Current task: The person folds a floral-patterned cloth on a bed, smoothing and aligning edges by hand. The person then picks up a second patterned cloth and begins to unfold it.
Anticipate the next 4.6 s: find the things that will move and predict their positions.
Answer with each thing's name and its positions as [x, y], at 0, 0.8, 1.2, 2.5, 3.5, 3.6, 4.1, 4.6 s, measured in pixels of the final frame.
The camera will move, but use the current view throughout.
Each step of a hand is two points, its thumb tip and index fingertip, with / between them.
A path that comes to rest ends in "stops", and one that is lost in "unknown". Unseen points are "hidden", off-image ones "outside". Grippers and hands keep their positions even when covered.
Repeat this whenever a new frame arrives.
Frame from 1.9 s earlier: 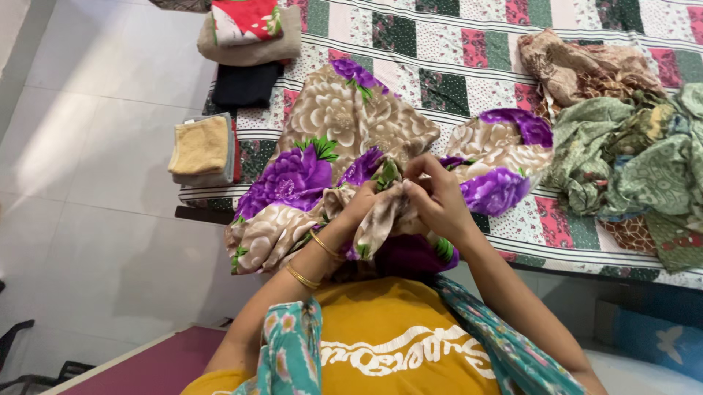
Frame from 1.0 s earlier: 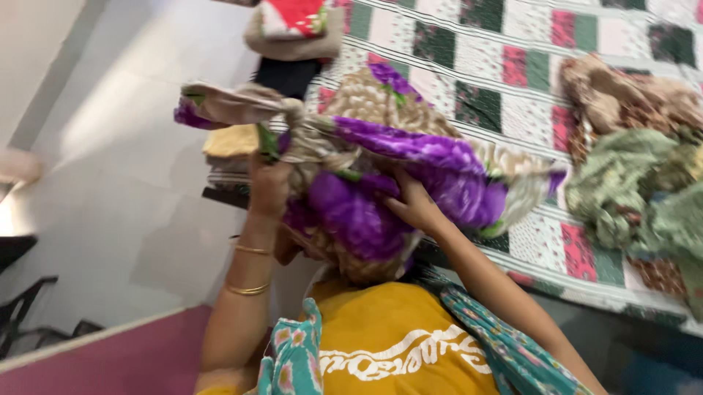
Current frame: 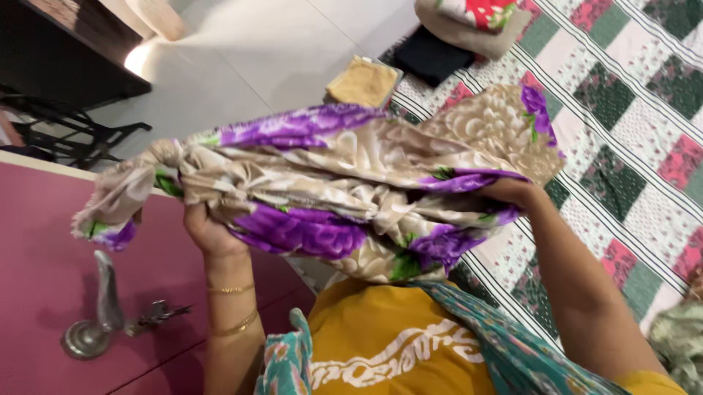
beige sheet with purple flowers: [346, 187] [375, 181] [368, 193] [390, 190] [465, 240] [463, 238] [483, 245] [516, 291]
left hand: [190, 185]/[205, 166] [221, 159]/[243, 147] [216, 171]/[222, 176] [259, 151]/[280, 151] [404, 141]/[429, 148] [387, 131]/[416, 135] [375, 142]/[402, 143] [538, 277]/[533, 270]
right hand: [472, 192]/[471, 185] [549, 165]/[542, 173] [482, 161]/[485, 157] [516, 204]/[519, 197] [510, 344]/[522, 354] [515, 333]/[517, 339] outside [548, 291]/[569, 245]

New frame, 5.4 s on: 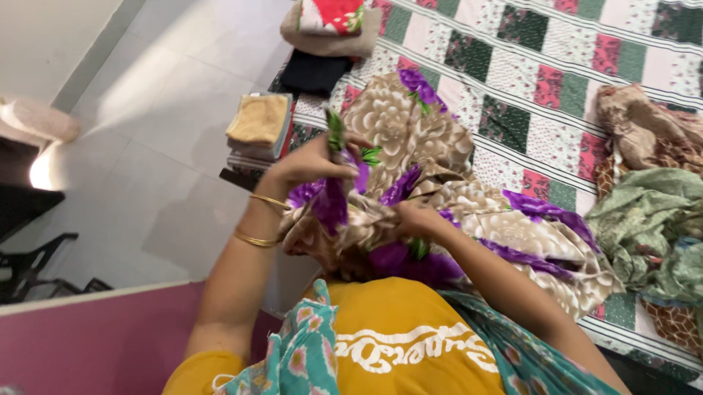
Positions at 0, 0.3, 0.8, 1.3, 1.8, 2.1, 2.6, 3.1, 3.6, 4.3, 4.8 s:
beige sheet with purple flowers: [423, 197] [397, 179] [415, 182] [445, 110] [405, 142] [387, 173] [402, 208] [408, 208] [399, 209] [349, 231] [334, 236]
left hand: [358, 179]/[371, 147] [283, 169]/[279, 153] [252, 214]/[237, 215] outside/[139, 10] [367, 206]/[360, 204] [399, 240]/[397, 235] [425, 279]/[419, 267] [399, 277]/[392, 269] [414, 304]/[397, 269] [279, 351]/[256, 330] [255, 393]/[244, 362]
right hand: [394, 234]/[394, 211] [371, 239]/[367, 188] [388, 241]/[373, 232] unknown

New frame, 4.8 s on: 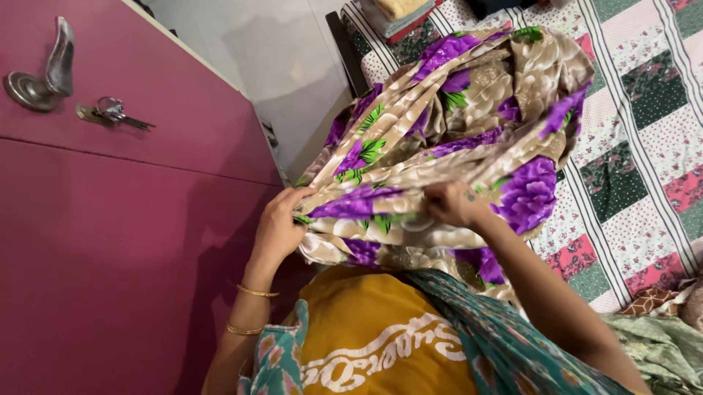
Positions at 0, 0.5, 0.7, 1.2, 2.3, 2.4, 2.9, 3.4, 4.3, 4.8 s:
beige sheet with purple flowers: [445, 159] [443, 155] [444, 152] [446, 154] [444, 168] [443, 168] [439, 170] [439, 171] [441, 172] [550, 114]
left hand: [303, 220]/[313, 192] [301, 235]/[313, 208] [302, 237]/[316, 210] [302, 239]/[311, 209] [302, 250]/[310, 217] [302, 250]/[309, 216] [304, 249]/[311, 217] [301, 251]/[308, 218] [306, 249]/[312, 212] outside
right hand: [429, 201]/[431, 199] [419, 168]/[413, 153] [417, 173]/[412, 162] [433, 149]/[429, 135] [424, 149]/[413, 137] [423, 148]/[414, 138] [420, 152]/[415, 145] [428, 142]/[426, 137] [426, 131]/[425, 127] outside

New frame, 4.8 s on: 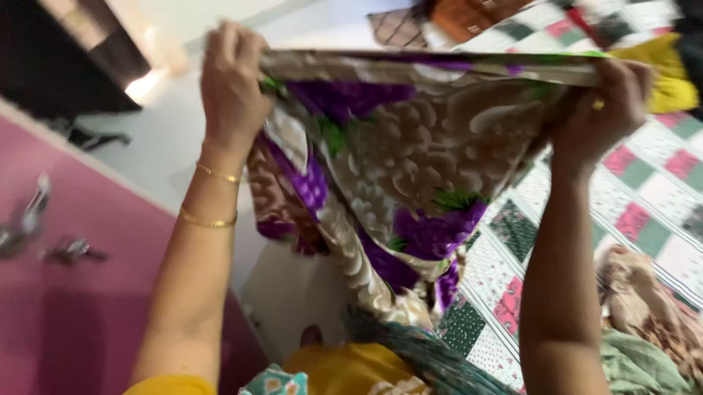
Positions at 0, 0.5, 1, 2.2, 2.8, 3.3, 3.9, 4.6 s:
beige sheet with purple flowers: [395, 159] [430, 237] [385, 203] [366, 199] [375, 196] [373, 192] [377, 195] [371, 197]
left hand: [250, 72]/[258, 64] [374, 227]/[401, 166] [317, 147]/[326, 133] [275, 90]/[282, 87] [282, 125]/[287, 116] [283, 136]/[288, 128] stops
right hand: [581, 95]/[579, 72] [423, 226]/[421, 213] [400, 219]/[424, 207] [481, 248]/[476, 247] [412, 222]/[420, 220] [422, 220]/[444, 197] [420, 231]/[444, 219] [423, 232]/[426, 223]

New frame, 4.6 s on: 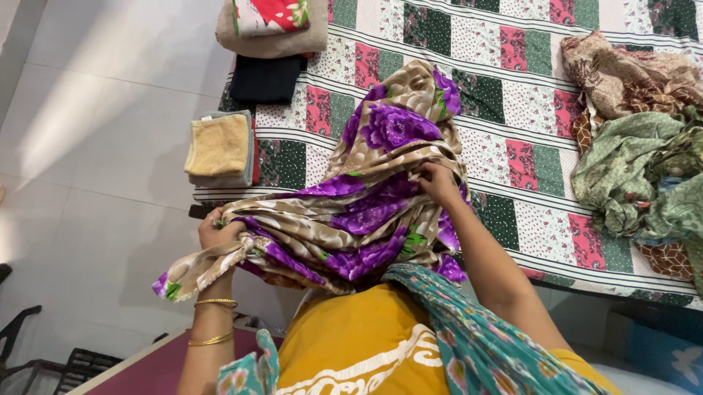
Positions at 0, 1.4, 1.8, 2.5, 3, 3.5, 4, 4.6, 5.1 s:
beige sheet with purple flowers: [362, 197] [373, 192] [363, 192] [393, 179] [387, 188] [385, 182] [389, 190] [490, 236] [467, 185]
left hand: [240, 222]/[238, 211] [238, 221]/[232, 211] [233, 228]/[227, 219] [345, 219]/[350, 201] [325, 207]/[322, 162] [300, 226]/[311, 194] [274, 235]/[295, 211] [349, 228]/[368, 180] [403, 67]/[403, 55]
right hand: [423, 181]/[419, 171] [436, 161]/[435, 148] [449, 153]/[454, 152] [362, 175]/[365, 164] [420, 168]/[419, 161] [438, 186]/[449, 178] [460, 175]/[464, 171] outside [604, 82]/[588, 83]

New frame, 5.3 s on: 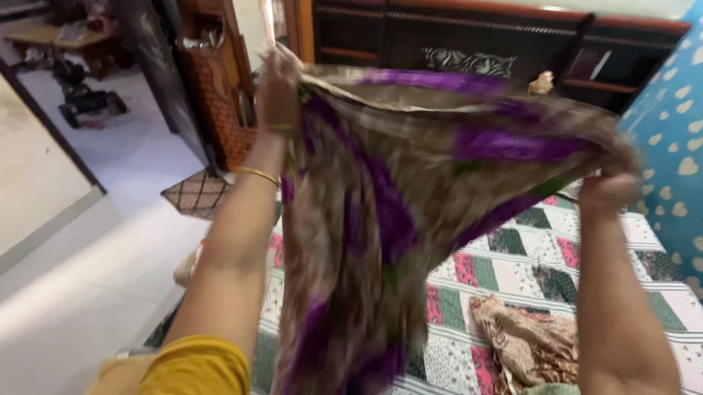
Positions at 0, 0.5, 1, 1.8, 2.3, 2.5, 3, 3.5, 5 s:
beige sheet with purple flowers: [390, 187] [424, 216] [424, 258] [396, 280] [375, 324] [373, 324] [364, 316] [399, 312] [419, 251]
heap of green and brown patterned cloths: [533, 351] [533, 351] [533, 351] outside outside stops
left hand: [291, 81]/[290, 73] [279, 243]/[303, 232] [290, 335]/[309, 302] [193, 340]/[216, 322] [160, 364]/[183, 350] [161, 391]/[185, 373] outside outside [448, 212]/[445, 199]
right hand: [629, 160]/[610, 149] [554, 318]/[545, 311] [495, 377]/[487, 377] outside outside outside outside outside [466, 292]/[473, 282]

